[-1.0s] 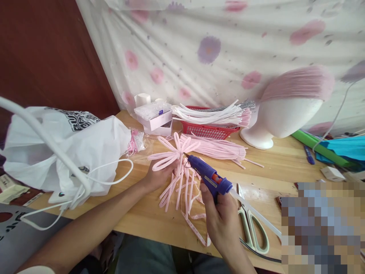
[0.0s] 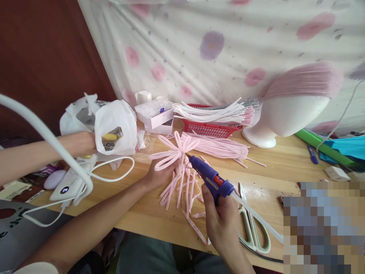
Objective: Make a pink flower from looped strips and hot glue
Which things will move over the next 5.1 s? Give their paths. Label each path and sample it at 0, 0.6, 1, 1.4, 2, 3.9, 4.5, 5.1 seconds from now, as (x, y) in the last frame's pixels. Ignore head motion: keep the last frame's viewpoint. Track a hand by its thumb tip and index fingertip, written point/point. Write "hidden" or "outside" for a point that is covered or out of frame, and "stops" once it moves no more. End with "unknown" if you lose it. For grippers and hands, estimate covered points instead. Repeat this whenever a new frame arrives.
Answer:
pink looped flower: (181, 152) (181, 153) (181, 152) (180, 153) (179, 152) (174, 147) (174, 145) (178, 149)
blue hot glue gun: (211, 178) (212, 178) (214, 178) (209, 179) (215, 183) hidden (273, 193) (272, 195)
left hand: (180, 159)/(175, 170) (180, 159)/(176, 171) (180, 159)/(177, 170) (180, 159)/(178, 169) (179, 159)/(177, 169) (178, 155)/(175, 161) (175, 153)/(175, 160) (178, 156)/(174, 167)

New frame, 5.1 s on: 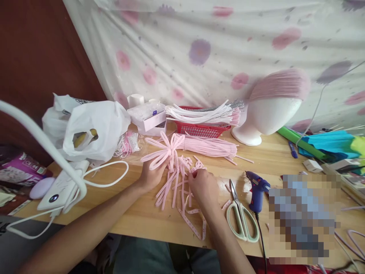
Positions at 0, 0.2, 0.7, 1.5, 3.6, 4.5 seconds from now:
pink looped flower: (171, 150) (171, 150) (171, 151) (172, 152) hidden (178, 159)
pink looped pipe cleaner petal: (185, 165) (186, 165) (202, 150) (196, 153) (189, 149) (190, 151)
right hand: (192, 174)/(191, 180) (193, 174)/(190, 179) (200, 158)/(199, 161) (184, 164)/(186, 164) (183, 165)/(176, 161) (183, 166)/(176, 163)

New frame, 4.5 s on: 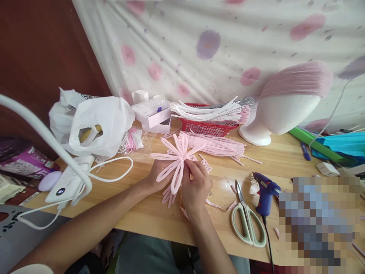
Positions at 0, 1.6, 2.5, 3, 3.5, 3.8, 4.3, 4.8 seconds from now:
pink looped flower: (182, 158) (184, 161) (184, 161) (184, 162) (177, 151) (178, 153) (180, 155) (174, 148)
pink looped pipe cleaner petal: (196, 150) (199, 153) (200, 154) (199, 155) (193, 142) (194, 144) (196, 147) (191, 140)
bunch of pink looped strips: (169, 196) (169, 196) (169, 196) (169, 196) (169, 196) (169, 196) (169, 196) (174, 189)
right hand: (188, 165)/(181, 162) (193, 166)/(191, 163) (187, 166)/(187, 166) (188, 166)/(186, 166) (224, 170)/(221, 174) (192, 169)/(191, 163) (181, 167)/(175, 166) (182, 175)/(176, 171)

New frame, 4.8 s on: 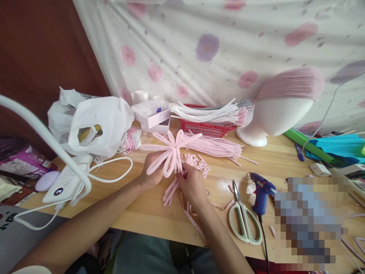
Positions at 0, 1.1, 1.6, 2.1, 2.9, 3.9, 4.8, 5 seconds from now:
pink looped flower: (174, 148) (181, 158) (183, 161) (185, 163) (184, 166) (182, 162) (179, 159) (180, 160)
blue hot glue gun: (262, 190) (262, 190) (262, 190) (262, 190) (262, 190) (262, 190) (262, 186) (273, 184)
pink looped pipe cleaner petal: (190, 140) (193, 148) (196, 152) (197, 154) (196, 155) (193, 150) (189, 148) (190, 149)
bunch of pink looped strips: (173, 188) (199, 169) (199, 172) stops
left hand: (178, 157)/(176, 166) (182, 168)/(184, 168) (184, 173)/(186, 168) (186, 173)/(189, 170) (187, 176)/(191, 178) (183, 170)/(185, 175) stops
right hand: (181, 174)/(175, 171) (181, 172)/(177, 175) (183, 175)/(178, 170) (188, 170)/(186, 169) (187, 171)/(184, 170) (201, 181)/(196, 177) (250, 185)/(255, 194) (263, 183)/(265, 187)

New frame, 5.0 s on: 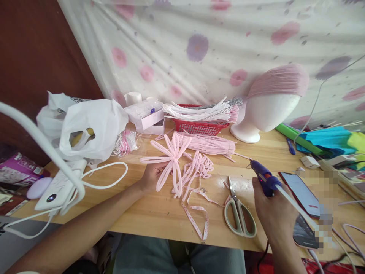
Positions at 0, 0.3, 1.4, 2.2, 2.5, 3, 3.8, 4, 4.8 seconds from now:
blue hot glue gun: (265, 178) (253, 188) (214, 185) (213, 186) (212, 186) (212, 186) (213, 190) (208, 187) (267, 184)
right hand: (255, 178)/(258, 181) (235, 191)/(229, 187) (202, 189)/(203, 203) (201, 190)/(202, 202) (201, 190)/(202, 203) (200, 189)/(202, 203) (199, 192)/(198, 200) (198, 191)/(199, 202) (252, 184)/(253, 188)

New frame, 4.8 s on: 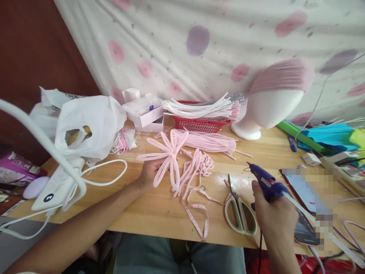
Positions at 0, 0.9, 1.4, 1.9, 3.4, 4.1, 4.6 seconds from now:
blue hot glue gun: (268, 183) (258, 189) stops
pink looped pipe cleaner petal: (186, 154) (186, 154) (186, 154) (186, 154) (188, 155) (192, 149) (207, 152)
right hand: (253, 182)/(254, 187) (220, 196)/(220, 188) (213, 196)/(208, 205) (204, 192)/(205, 195) (195, 160)/(198, 166) (198, 157)/(194, 161) (206, 152)/(205, 155)

